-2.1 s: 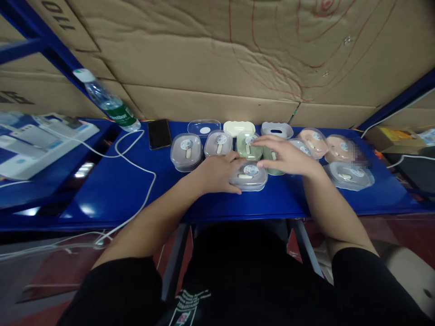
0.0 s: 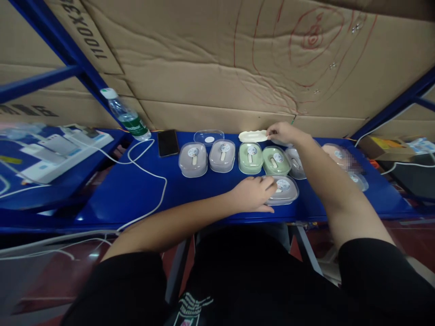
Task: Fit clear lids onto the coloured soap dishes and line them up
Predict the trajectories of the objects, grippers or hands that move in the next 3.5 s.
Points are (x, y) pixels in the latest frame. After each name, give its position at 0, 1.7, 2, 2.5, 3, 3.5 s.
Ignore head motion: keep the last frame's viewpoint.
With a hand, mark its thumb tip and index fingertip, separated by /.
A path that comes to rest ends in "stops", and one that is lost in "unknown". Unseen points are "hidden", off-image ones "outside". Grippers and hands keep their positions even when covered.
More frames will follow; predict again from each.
purple soap dish with clear lid: (279, 189) (308, 182) stops
cream soap dish tray: (254, 136) (248, 155) (252, 178) (248, 182) stops
grey-purple slotted soap dish: (281, 140) (281, 140) (281, 140) (280, 137) (273, 117) (248, 147)
left hand: (271, 210)/(273, 187) (238, 170)/(243, 140) (241, 198)/(249, 166) (241, 197)/(248, 172) (244, 190)/(245, 169) (241, 173)/(232, 133)
right hand: (267, 138)/(265, 138) (261, 145)/(263, 151) (268, 145)/(267, 139) (270, 137)/(274, 137) (268, 119)/(273, 122) (263, 145)/(264, 152)

